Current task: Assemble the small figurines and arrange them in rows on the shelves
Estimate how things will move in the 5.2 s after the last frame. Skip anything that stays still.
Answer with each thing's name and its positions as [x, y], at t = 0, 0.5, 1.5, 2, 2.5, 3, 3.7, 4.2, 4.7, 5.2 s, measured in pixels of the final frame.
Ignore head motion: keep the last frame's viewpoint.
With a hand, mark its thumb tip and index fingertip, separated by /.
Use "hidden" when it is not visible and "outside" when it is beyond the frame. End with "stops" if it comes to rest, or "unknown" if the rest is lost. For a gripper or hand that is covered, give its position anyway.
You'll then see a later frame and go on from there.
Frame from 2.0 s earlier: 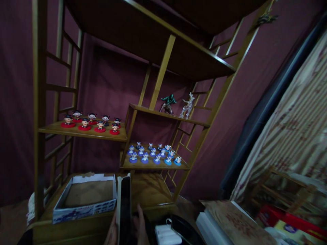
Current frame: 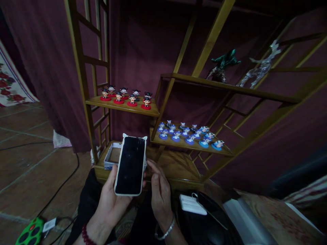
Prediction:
smartphone in white cat-ear case: [131, 165] [129, 167] [126, 161] [132, 161] [131, 160] [129, 159] [129, 160] [141, 172] [160, 182] [169, 179]
left hand: [120, 167]/[132, 163] [118, 167]/[132, 162] [114, 164]/[128, 156] [119, 163]/[133, 155] [122, 162]/[135, 155] [120, 162]/[133, 155] [120, 163]/[133, 156] [134, 174]/[142, 169] [155, 183]/[158, 180] [167, 178]/[166, 175]
right hand: [156, 175]/[148, 162] [142, 197]/[130, 181] unknown

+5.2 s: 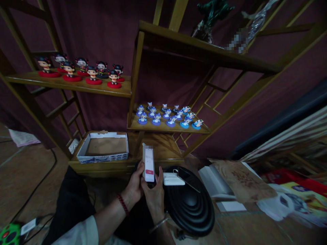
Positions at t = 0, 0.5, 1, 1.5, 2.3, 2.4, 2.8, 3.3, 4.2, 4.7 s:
smartphone in white cat-ear case: [149, 164] [157, 143] [155, 142] stops
left hand: [146, 164]/[147, 161] [148, 168]/[150, 166] [139, 160]/[141, 161] [115, 133]/[119, 134] [81, 69]/[90, 66] [77, 66]/[82, 58] [88, 69]/[90, 58] [92, 72]/[96, 65] [93, 73]/[97, 66] [96, 73]/[98, 64]
right hand: [144, 177]/[161, 167] [159, 151]/[166, 149] unknown

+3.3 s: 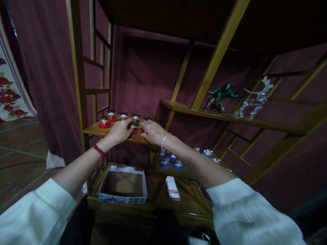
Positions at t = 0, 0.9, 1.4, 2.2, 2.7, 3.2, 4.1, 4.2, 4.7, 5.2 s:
left hand: [133, 128]/[135, 122] [133, 129]/[136, 122] [135, 128]/[136, 121] [132, 127]/[134, 119] [112, 109]/[116, 107] [110, 111]/[116, 108] [112, 114]/[115, 113] [112, 114]/[114, 113] [113, 114]/[116, 111] [126, 114]/[131, 111]
right hand: [142, 134]/[140, 126] [143, 131]/[139, 126] [143, 130]/[139, 124] [141, 130]/[140, 121] [136, 115]/[133, 107] [123, 116]/[120, 108] [123, 119]/[120, 115] [123, 119]/[121, 115] [127, 116]/[124, 106] [138, 120]/[136, 115]

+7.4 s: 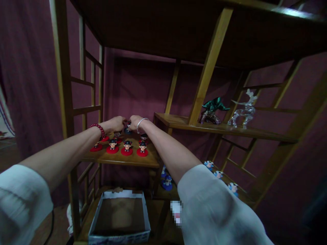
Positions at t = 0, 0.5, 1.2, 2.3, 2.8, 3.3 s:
small black-haired figurine on dark base: [127, 127] [128, 118] [132, 122] [130, 134] stops
left hand: [126, 129]/[129, 125] [125, 121]/[131, 119] [133, 126]/[137, 123] [128, 134]/[132, 130] [120, 129]/[124, 127] [117, 138]/[124, 136]
right hand: [130, 131]/[130, 126] [127, 120]/[127, 117] [133, 128]/[133, 122] [131, 142]/[130, 136] stops

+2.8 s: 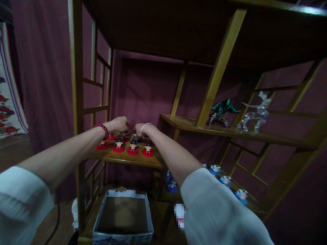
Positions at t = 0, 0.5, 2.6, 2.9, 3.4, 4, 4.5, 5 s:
left hand: [126, 129]/[130, 127] [123, 137]/[129, 136] [122, 138]/[128, 135] [121, 138]/[129, 132] [118, 135]/[123, 128] [100, 143]/[109, 137] [100, 146]/[106, 141] [101, 146]/[106, 142]
right hand: [137, 143]/[136, 136] [138, 142]/[135, 136] [148, 147]/[148, 143] [151, 144]/[147, 142] [148, 141]/[147, 136] [118, 147]/[117, 138] [117, 150]/[116, 142] [116, 150]/[116, 143]

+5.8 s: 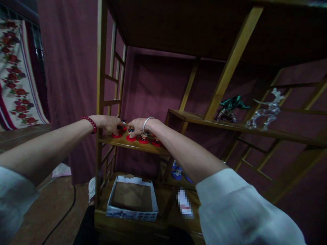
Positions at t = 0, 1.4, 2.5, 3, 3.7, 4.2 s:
small black-haired figurine on red base: [117, 132] [131, 138] stops
left hand: [118, 135]/[123, 132] [135, 137]/[139, 135] [146, 141]/[149, 139] [146, 141]/[150, 139] [174, 162]/[178, 161] [186, 202]/[191, 198]
right hand: [132, 139]/[129, 131] [145, 140]/[142, 136] [159, 145]/[157, 138] [161, 145]/[159, 139] [190, 146]/[183, 139] [206, 200]/[199, 196]

